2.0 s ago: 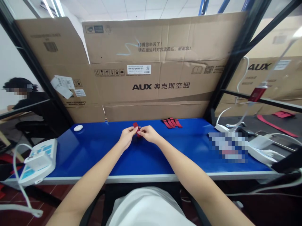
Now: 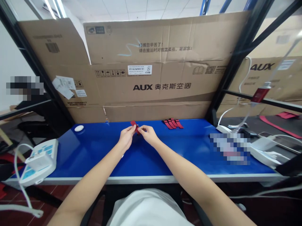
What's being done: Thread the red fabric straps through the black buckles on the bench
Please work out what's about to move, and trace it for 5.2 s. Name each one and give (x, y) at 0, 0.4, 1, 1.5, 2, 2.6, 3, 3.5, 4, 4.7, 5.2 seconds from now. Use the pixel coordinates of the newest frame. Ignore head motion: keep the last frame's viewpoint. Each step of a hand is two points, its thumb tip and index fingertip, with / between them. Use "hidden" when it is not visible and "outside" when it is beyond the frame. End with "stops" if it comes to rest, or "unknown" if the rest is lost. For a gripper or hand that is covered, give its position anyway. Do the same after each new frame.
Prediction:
red fabric strap: (135, 127) (135, 127) (136, 128) (139, 132) stops
left hand: (137, 126)/(137, 126) (138, 127)/(139, 126) (139, 128)/(139, 129) (136, 127)/(134, 125) (137, 137)/(138, 136) (139, 138)/(141, 132) (139, 139)/(136, 131) stops
right hand: (138, 129)/(138, 131) (138, 129)/(138, 131) (138, 131)/(140, 133) (137, 133)/(137, 130) (151, 131)/(149, 128) (145, 136)/(146, 129) (143, 138)/(146, 129) (142, 138)/(146, 129) unknown

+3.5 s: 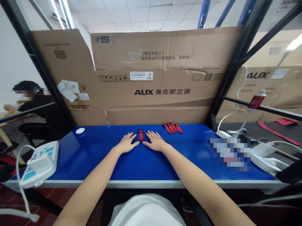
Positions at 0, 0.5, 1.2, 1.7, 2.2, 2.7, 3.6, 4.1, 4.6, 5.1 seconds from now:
red fabric strap: (141, 136) (141, 136) (141, 136) (141, 136) (141, 136) (142, 141) (144, 140) (147, 131) (147, 141) (125, 139)
black plastic buckle: (141, 131) (141, 131) (141, 131) (141, 131) (141, 131) hidden hidden (143, 137) (141, 141) (132, 140)
left hand: (139, 142)/(137, 135) (140, 142)/(137, 135) (139, 142)/(136, 135) (139, 142)/(137, 134) (139, 141)/(139, 135) (144, 144)/(144, 137) (146, 143)/(147, 139) (149, 141)/(148, 135) (142, 135)/(143, 141) (125, 137)/(120, 135)

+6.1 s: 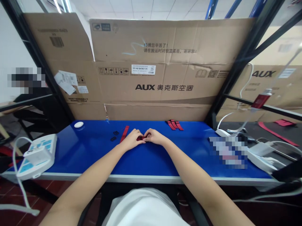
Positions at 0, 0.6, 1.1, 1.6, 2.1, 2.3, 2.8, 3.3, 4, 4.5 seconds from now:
red fabric strap: (142, 138) (143, 137) (143, 129) (146, 137) (126, 130) stops
red fabric strap: (171, 126) (171, 126) (171, 126) (171, 126) (170, 123) (161, 127) (145, 136) (144, 139) (145, 129) (160, 131)
left hand: (146, 142)/(145, 138) (147, 142)/(146, 137) (147, 138)/(147, 133) (145, 132)/(144, 138) (122, 131)/(118, 129) (131, 132)/(126, 129) (140, 136)/(138, 131) (147, 142)/(147, 139) (148, 140)/(148, 134) (142, 135)/(143, 139)
right hand: (144, 140)/(144, 138) (145, 137)/(146, 138) (147, 131)/(148, 132) (147, 127)/(149, 129) (163, 130)/(164, 125) (155, 132)/(155, 129) (150, 137)/(149, 134) (148, 137)/(149, 137) (148, 132)/(147, 132) (160, 118)/(163, 121)

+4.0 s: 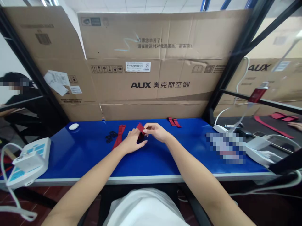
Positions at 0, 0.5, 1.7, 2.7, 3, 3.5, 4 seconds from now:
red fabric strap: (141, 129) (157, 130) (124, 144) (118, 135) stops
red fabric strap: (171, 122) hidden (163, 124) (142, 140) (142, 139) (142, 131) (157, 127)
left hand: (146, 140)/(146, 133) (140, 135)/(140, 139) (128, 133)/(126, 131) (145, 144)/(145, 140) (144, 141)/(145, 137) (144, 139)/(144, 134) (142, 134)/(141, 140)
right hand: (145, 131)/(145, 132) (157, 117)/(160, 120) (153, 133)/(155, 130) (146, 144)/(147, 139) (145, 137)/(147, 137) (146, 131)/(147, 132) (157, 115)/(159, 118)

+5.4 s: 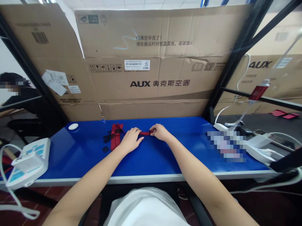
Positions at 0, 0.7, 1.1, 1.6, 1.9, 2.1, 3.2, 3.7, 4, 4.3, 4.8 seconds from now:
red fabric strap: (146, 133) (143, 137) (143, 137) (147, 126) (158, 122) (159, 132) (162, 133) (163, 136) (163, 136) (162, 135) (142, 132)
left hand: (144, 138)/(143, 132) (145, 140)/(146, 136) (144, 141)/(146, 137) (146, 136)/(147, 135) (135, 134)/(135, 135) (132, 134)/(129, 133) (142, 133)/(145, 130) (143, 138)/(141, 137) (143, 140)/(142, 135) (144, 133)/(142, 132) (145, 133)/(143, 129)
right hand: (151, 135)/(149, 132) (147, 134)/(148, 131) (145, 136)/(146, 137) (149, 127)/(149, 127) (165, 118)/(165, 116) (164, 123)/(165, 120) (150, 137)/(151, 134) (150, 137)/(150, 136) (150, 136)/(150, 136) (149, 133)/(149, 134) (144, 131)/(143, 128)

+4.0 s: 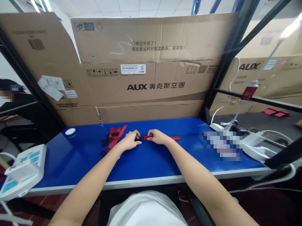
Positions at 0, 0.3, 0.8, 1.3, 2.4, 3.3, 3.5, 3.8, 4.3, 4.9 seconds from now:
red fabric strap: (161, 138) (160, 137) (141, 134) (145, 131) (142, 136) (146, 138) (142, 139) stops
black plastic buckle: hidden hidden hidden (132, 141) (138, 135) (140, 138) stops
left hand: (141, 142)/(141, 137) (142, 135)/(141, 134) (143, 135)/(141, 132) (135, 145)/(133, 140) (138, 135)/(138, 132) (142, 138)/(140, 135) (141, 138)/(141, 135) (140, 138)/(141, 135) (141, 135)/(141, 133) (141, 136)/(142, 133)
right hand: (148, 139)/(149, 138) (147, 135)/(147, 136) (142, 134)/(141, 131) (144, 131)/(146, 131) (141, 133)/(142, 133) (144, 135)/(146, 136) (143, 138)/(144, 139) (142, 137)/(143, 139) (140, 137)/(143, 137) (140, 137)/(145, 136)

